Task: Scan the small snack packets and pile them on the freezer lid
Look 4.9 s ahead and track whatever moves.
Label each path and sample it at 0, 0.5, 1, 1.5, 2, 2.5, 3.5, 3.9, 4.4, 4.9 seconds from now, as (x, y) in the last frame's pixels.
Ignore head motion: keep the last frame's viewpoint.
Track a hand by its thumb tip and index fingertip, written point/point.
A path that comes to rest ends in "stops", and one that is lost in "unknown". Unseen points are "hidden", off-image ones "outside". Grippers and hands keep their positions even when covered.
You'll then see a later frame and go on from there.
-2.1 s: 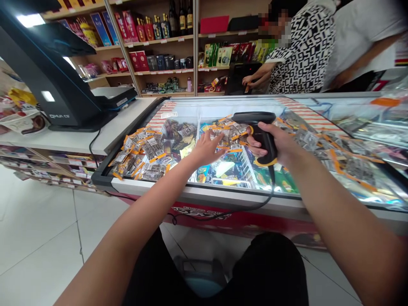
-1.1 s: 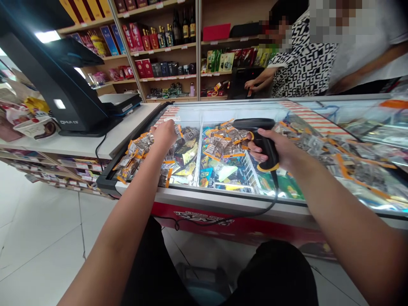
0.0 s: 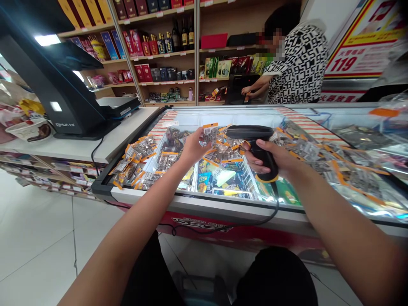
black and yellow barcode scanner: (257, 146) (264, 140) (259, 142) (255, 147) (251, 151) (254, 148) (256, 148) (253, 149) (254, 148) (251, 151)
orange-edged snack packet: (210, 134) (233, 140) (224, 146) (224, 146) hidden hidden hidden hidden hidden hidden
orange-edged snack packet: (167, 162) (167, 162) (166, 164) (191, 130) (200, 136) (221, 148) hidden hidden hidden hidden
orange-edged snack packet: hidden hidden hidden hidden hidden hidden hidden (154, 145) (172, 137) (189, 130)
left hand: (209, 144)/(207, 139) (222, 140)/(220, 122) (178, 158)/(173, 154) (193, 130)/(190, 126) (202, 134)/(196, 129) (197, 150)/(189, 141) (202, 151)/(195, 139) (175, 146)/(163, 142) (175, 148)/(174, 142) (189, 141)/(188, 135)
right hand: (254, 141)/(248, 149) (257, 135)/(252, 142) (254, 138)/(249, 145) (248, 143)/(246, 150) (247, 147)/(244, 156) (249, 143)/(251, 152) (250, 142)/(247, 150) (248, 144)/(247, 150) (248, 144)/(247, 151) (245, 147)/(244, 154)

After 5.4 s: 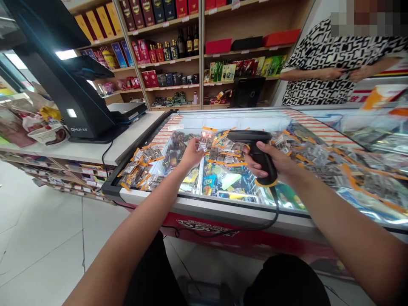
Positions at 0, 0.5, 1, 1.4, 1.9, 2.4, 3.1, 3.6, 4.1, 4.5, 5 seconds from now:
black and yellow barcode scanner: (256, 149) (261, 145) (261, 146) (264, 145) (282, 134) (276, 138) (238, 145) (240, 142) (245, 139) (244, 140) (239, 146)
orange-edged snack packet: (207, 139) (202, 148) (215, 150) hidden hidden hidden hidden hidden hidden hidden hidden
orange-edged snack packet: hidden hidden (157, 183) (157, 183) (162, 177) (166, 172) (203, 134) (208, 137) hidden hidden hidden
orange-edged snack packet: hidden hidden hidden hidden hidden hidden hidden hidden hidden (172, 148) (176, 141)
left hand: (204, 152)/(203, 144) (199, 153)/(196, 142) (212, 159)/(215, 152) (227, 164)/(231, 158) (189, 163)/(195, 156) (161, 179)/(163, 173) (203, 145)/(204, 135) (205, 148)/(207, 137) (185, 141)/(179, 141) (172, 152)/(177, 145) (177, 145)/(177, 140)
right hand: (255, 143)/(249, 152) (258, 139)/(251, 149) (256, 139)/(251, 148) (260, 138)/(254, 146) (277, 128)/(270, 136) (271, 132)/(266, 140) (228, 140)/(235, 148) (234, 135)/(233, 143) (237, 134)/(237, 140) (236, 134)/(236, 140) (230, 140)/(232, 147)

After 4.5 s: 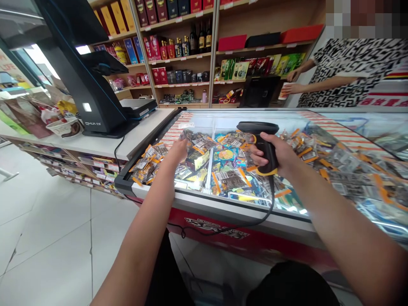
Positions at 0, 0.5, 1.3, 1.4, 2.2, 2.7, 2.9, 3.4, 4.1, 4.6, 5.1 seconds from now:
black and yellow barcode scanner: (263, 141) (257, 147) (249, 152) (250, 151) (251, 149) (253, 149) (252, 149) (249, 152) (256, 146) stops
orange-edged snack packet: (184, 146) (189, 139) (206, 144) (211, 150) (229, 161) stops
orange-edged snack packet: hidden hidden hidden hidden (157, 152) (178, 147) (186, 139) (203, 132) (211, 149) stops
left hand: (182, 150)/(187, 143) (188, 143)/(188, 138) (205, 138)/(201, 130) (213, 148)/(209, 133) (186, 150)/(176, 146) (182, 150)/(180, 140) (183, 145)/(183, 138) (204, 140)/(201, 134) (207, 147)/(207, 132) (157, 153)/(156, 148) (162, 152)/(166, 136)
right hand: (255, 135)/(253, 141) (248, 141)/(248, 148) (241, 148)/(241, 156) (242, 146)/(242, 154) (242, 145)/(243, 152) (242, 144)/(244, 150) (242, 144)/(244, 150) (240, 149)/(243, 156) (245, 140)/(247, 146) stops

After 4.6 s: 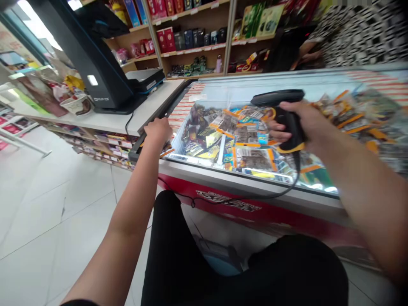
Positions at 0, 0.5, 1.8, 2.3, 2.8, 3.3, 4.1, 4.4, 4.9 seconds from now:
black and yellow barcode scanner: (285, 112) (283, 116) (281, 120) (282, 120) (282, 120) (279, 119) (280, 119) (283, 118) (280, 120)
orange-edged snack packet: hidden (174, 131) (228, 122) (232, 122) (232, 122) hidden hidden hidden hidden
orange-edged snack packet: hidden hidden (160, 147) (169, 145) (186, 136) (225, 101) (225, 99) (222, 111) (218, 111)
left hand: (168, 127)/(167, 123) (173, 127)/(177, 109) (215, 115)/(217, 105) (158, 146)/(166, 135) (184, 137)/(183, 130) (225, 99)/(215, 108) (221, 100)/(219, 103) (216, 99)/(213, 89) (204, 145)/(199, 139)
right hand: (270, 106)/(273, 115) (272, 109)/(273, 119) (266, 114)/(274, 125) unknown

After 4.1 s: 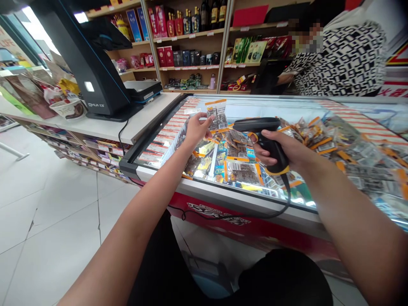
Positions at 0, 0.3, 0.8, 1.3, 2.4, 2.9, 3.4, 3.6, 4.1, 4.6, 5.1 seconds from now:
black and yellow barcode scanner: (265, 139) (267, 137) (264, 139) (267, 137) (269, 135) (270, 135) (273, 133) (275, 131) (271, 133) (273, 134) (275, 131)
orange-edged snack packet: (217, 116) (214, 126) (211, 126) hidden hidden hidden hidden hidden hidden hidden hidden
orange-edged snack packet: (193, 162) (193, 162) (192, 155) (219, 114) (224, 125) (225, 126) (212, 130) (211, 127) hidden hidden hidden
orange-edged snack packet: hidden hidden (190, 166) (190, 166) (190, 166) (190, 166) (190, 166) (190, 166) (212, 136) (225, 112) (234, 119)
left hand: (214, 117)/(211, 118) (209, 115)/(206, 106) (196, 156)/(192, 151) (227, 106)/(225, 111) (224, 130)/(227, 123) (223, 132)/(229, 121) (208, 125)/(201, 125) (194, 148)/(179, 144) (205, 130)/(204, 124) (219, 120)/(216, 106) (229, 128)/(226, 115)
right hand: (257, 132)/(256, 142) (255, 131)/(257, 140) (252, 133)/(256, 141) (256, 130)/(258, 139) (265, 127)/(259, 137) (269, 127)/(260, 139) (263, 124)/(260, 133) (265, 121)/(263, 131) (262, 124)/(259, 133) (267, 125)/(262, 133) (272, 122)/(264, 135)

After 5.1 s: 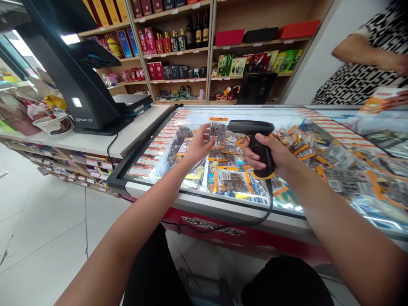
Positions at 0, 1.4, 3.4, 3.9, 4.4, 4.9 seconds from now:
black and yellow barcode scanner: (257, 142) (372, 148) (401, 149) (198, 159) (202, 166) (202, 165)
orange-edged snack packet: (218, 133) (235, 143) hidden hidden hidden hidden
left hand: (217, 139)/(214, 127) (229, 143)/(223, 134) (246, 172)/(247, 155) (178, 157)/(177, 150) (190, 160)/(177, 133) (211, 172)/(194, 175)
right hand: (253, 135)/(248, 145) (375, 132)/(354, 139) (381, 141)/(346, 139) (194, 171)/(203, 166) (257, 154)/(275, 120) (274, 166)/(270, 157)

